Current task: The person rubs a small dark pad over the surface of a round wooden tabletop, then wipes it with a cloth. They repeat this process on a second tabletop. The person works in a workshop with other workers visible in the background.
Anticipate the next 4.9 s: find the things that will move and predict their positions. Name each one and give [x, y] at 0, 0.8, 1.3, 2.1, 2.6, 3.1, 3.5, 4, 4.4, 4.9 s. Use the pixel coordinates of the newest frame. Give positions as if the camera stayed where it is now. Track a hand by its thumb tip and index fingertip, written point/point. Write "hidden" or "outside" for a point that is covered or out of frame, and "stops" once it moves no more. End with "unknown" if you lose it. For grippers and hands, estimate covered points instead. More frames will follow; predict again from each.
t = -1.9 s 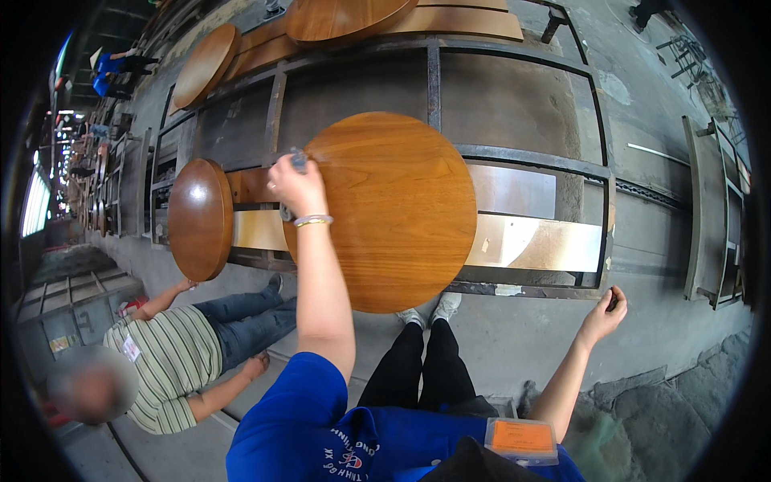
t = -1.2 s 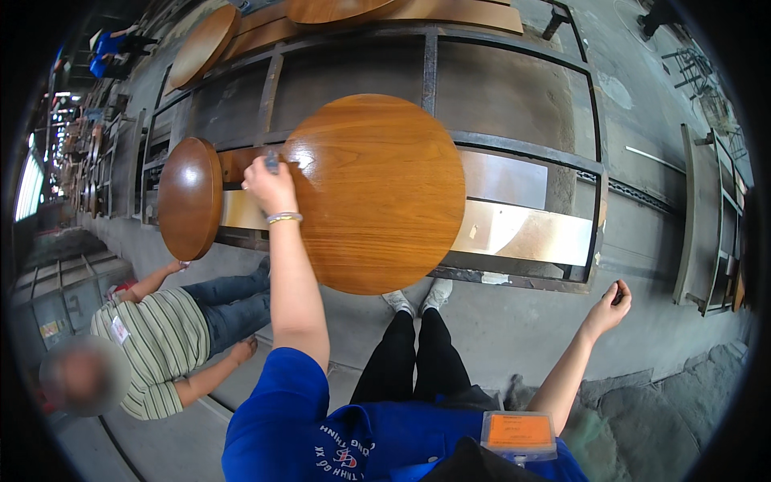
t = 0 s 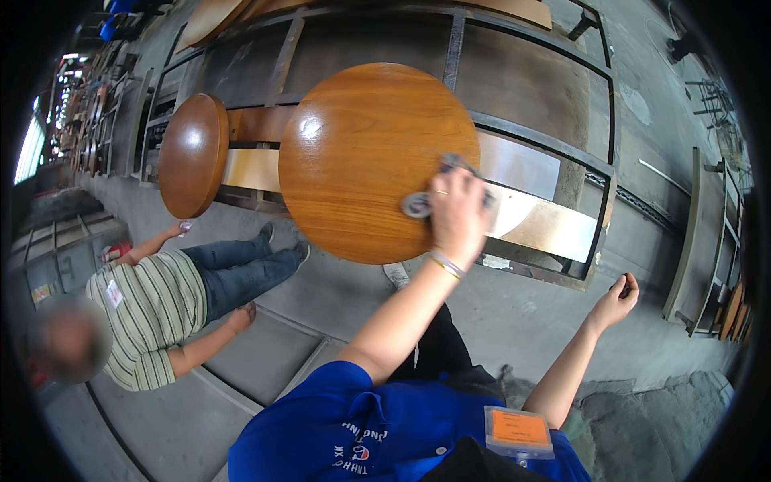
gray patterned cloth: [443, 183] [414, 219] [294, 204] [295, 161] [380, 183] [524, 249] [452, 306] [466, 327] [558, 367] [608, 359]
small dark brown pad: [625, 289] [633, 285] [640, 286] [649, 285] [653, 281] [652, 273] [654, 291] [622, 351] [630, 376] [646, 376]
left hand: [481, 206]/[480, 186] [446, 243]/[444, 224] [309, 212]/[299, 201] [304, 160]/[291, 152] [393, 198]/[388, 182] [528, 261]/[530, 243] [462, 305]/[461, 287] [434, 310]/[469, 300] [562, 347]/[589, 339] [627, 346]/[623, 339]
right hand: [625, 276]/[626, 275] [632, 273]/[634, 271] [638, 273]/[640, 271] [647, 272]/[650, 271] [652, 268]/[654, 267] [654, 262]/[655, 260] [663, 279]/[665, 275] [639, 348]/[636, 346] [645, 377]/[642, 376] [658, 374]/[656, 374]

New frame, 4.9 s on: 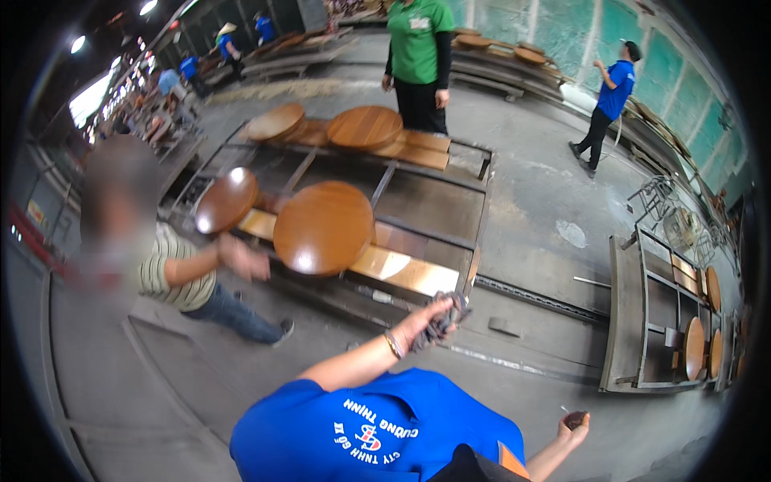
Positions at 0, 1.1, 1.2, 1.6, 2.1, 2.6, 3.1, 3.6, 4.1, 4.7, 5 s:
gray patterned cloth: [443, 318] [320, 261] [353, 274] [452, 341] [526, 332] [634, 359] [649, 383] [663, 378] [655, 401] [655, 391] [654, 391]
small dark brown pad: [575, 421] [561, 396] [563, 400] [555, 447] outside outside [683, 407] [692, 341] [687, 330] [680, 316] hidden
left hand: [448, 298]/[456, 308] [326, 264]/[321, 254] [360, 280]/[358, 268] [464, 338]/[471, 332] [541, 314]/[539, 319] [648, 351]/[639, 355] [653, 377]/[649, 379] [665, 374]/[662, 368] [656, 396]/[652, 392] [657, 387]/[651, 382] [656, 385]/[649, 381]
right hand: [589, 414]/[586, 415] [575, 383]/[575, 382] [577, 388]/[576, 387] [570, 446]/[570, 443] outside/[584, 481] outside [687, 402]/[686, 400] [691, 339]/[692, 336] [679, 321]/[681, 317] [680, 319]/[681, 317] [687, 317]/[688, 316]

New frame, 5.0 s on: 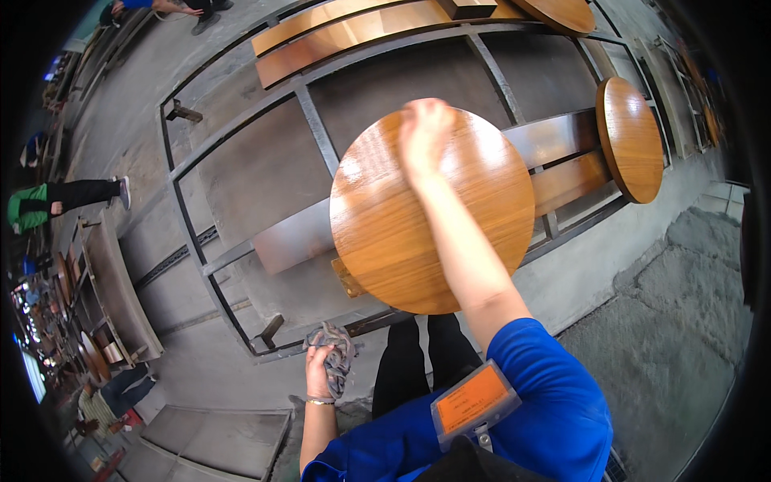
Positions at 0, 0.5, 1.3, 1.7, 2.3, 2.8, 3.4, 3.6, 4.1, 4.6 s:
gray patterned cloth: [335, 354] [338, 347] [346, 352] [347, 346] [340, 348] [350, 347] [356, 340] [362, 326] [367, 350] [344, 356]
left hand: [328, 346]/[322, 329] [332, 337]/[329, 321] [338, 342]/[336, 327] [340, 336]/[338, 322] [336, 339]/[333, 322] [343, 339]/[341, 324] [337, 319]/[347, 311] [347, 309]/[349, 299] [348, 338]/[351, 326] [327, 344]/[332, 337]
right hand: [408, 114]/[408, 109] [377, 127]/[376, 122] [441, 139]/[442, 129] [386, 149]/[384, 148] [495, 151]/[497, 148] [500, 167]/[501, 164] [483, 198]/[485, 192] [434, 214]/[434, 208] [461, 210]/[461, 204] [496, 216]/[514, 198]

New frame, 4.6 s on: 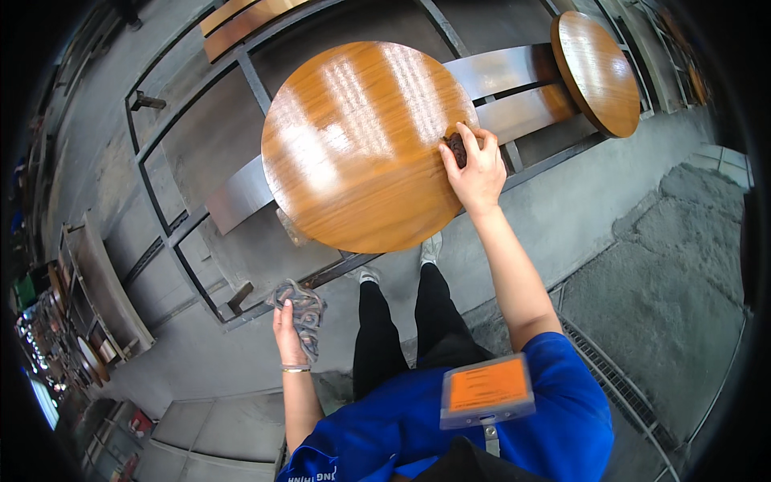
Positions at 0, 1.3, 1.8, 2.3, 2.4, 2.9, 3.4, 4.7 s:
gray patterned cloth: [304, 313] [275, 283] [294, 255] [296, 265] [281, 273] [272, 281] [268, 291] [271, 279]
left hand: [285, 301]/[291, 294] [262, 271]/[268, 262] [285, 244]/[289, 234] [288, 258]/[290, 240] [275, 267]/[275, 249] [262, 273]/[263, 262] [257, 283]/[258, 273] [258, 271]/[258, 261]
right hand: [443, 147]/[460, 125] [401, 201]/[398, 189] [412, 188]/[409, 176] [335, 213]/[326, 200] [395, 182]/[393, 165] [375, 149]/[372, 130] [345, 121]/[342, 105] [323, 227]/[311, 210]

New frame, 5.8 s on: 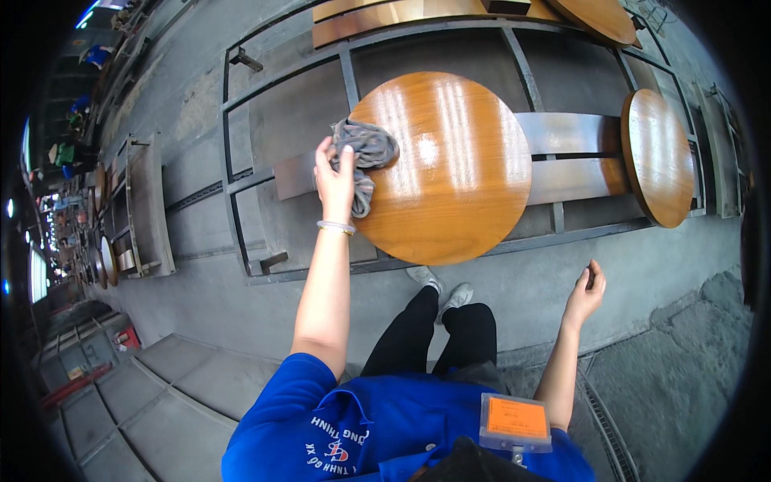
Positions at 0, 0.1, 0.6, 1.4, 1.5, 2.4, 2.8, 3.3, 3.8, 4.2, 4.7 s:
gray patterned cloth: [365, 154] [365, 144] [444, 103] [389, 92] [388, 93] [441, 156] [432, 164] [354, 207] [396, 220] [522, 208] [401, 139]
small dark brown pad: [590, 280] [588, 282] [595, 274] [619, 258] [623, 263] [623, 262] [635, 270] [641, 266] [642, 253] [637, 259] [634, 281]
left hand: [346, 148]/[328, 138] [368, 155]/[333, 128] [455, 121]/[444, 103] [402, 102]/[386, 90] [405, 102]/[387, 91] [439, 180]/[428, 160] [441, 197]/[435, 162] [369, 228]/[354, 202] [403, 244]/[395, 212] [502, 224]/[503, 201] [414, 165]/[410, 136]
right hand: [587, 271]/[592, 262] [585, 275]/[589, 267] [592, 269]/[595, 261] [617, 255]/[619, 247] [619, 257]/[622, 250] [620, 257]/[621, 251] [632, 265]/[633, 260] [638, 261]/[639, 254] [638, 250]/[639, 245] [632, 255]/[632, 251] [631, 277]/[632, 272]

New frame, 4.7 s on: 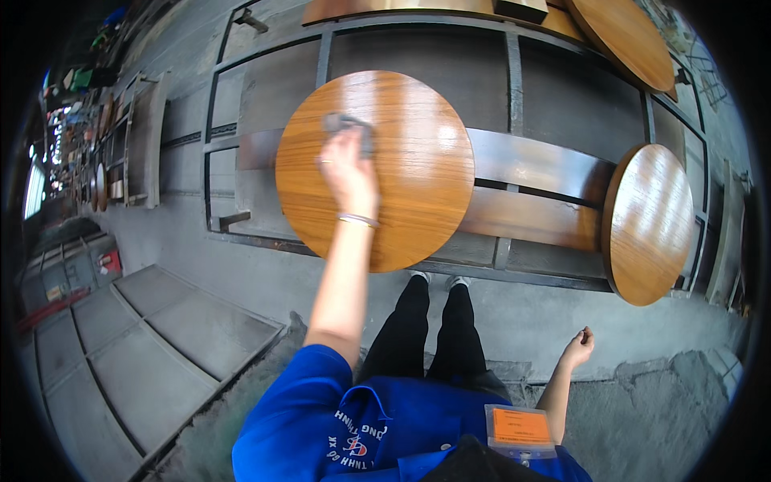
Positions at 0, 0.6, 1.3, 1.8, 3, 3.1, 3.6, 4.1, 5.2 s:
gray patterned cloth: [351, 135] [289, 140] [393, 103] [472, 164] [305, 204] [356, 224] [512, 283] [508, 293] [513, 283]
small dark brown pad: [584, 337] [580, 340] [572, 344] [572, 351] [594, 344] [594, 344] [642, 186] hidden hidden
left hand: [359, 163]/[359, 133] [293, 142]/[284, 120] [402, 124]/[402, 91] [449, 189]/[468, 157] [314, 224]/[311, 196] [365, 244]/[375, 213] [502, 268]/[503, 250] [502, 278]/[500, 263] [507, 273]/[504, 257]
right hand: [582, 332]/[586, 328] [577, 335]/[581, 331] [571, 339]/[576, 335] [570, 347]/[575, 343] [592, 340]/[597, 336] [595, 338]/[600, 335] [639, 187]/[644, 181] [652, 167]/[654, 163] [623, 138]/[622, 129]

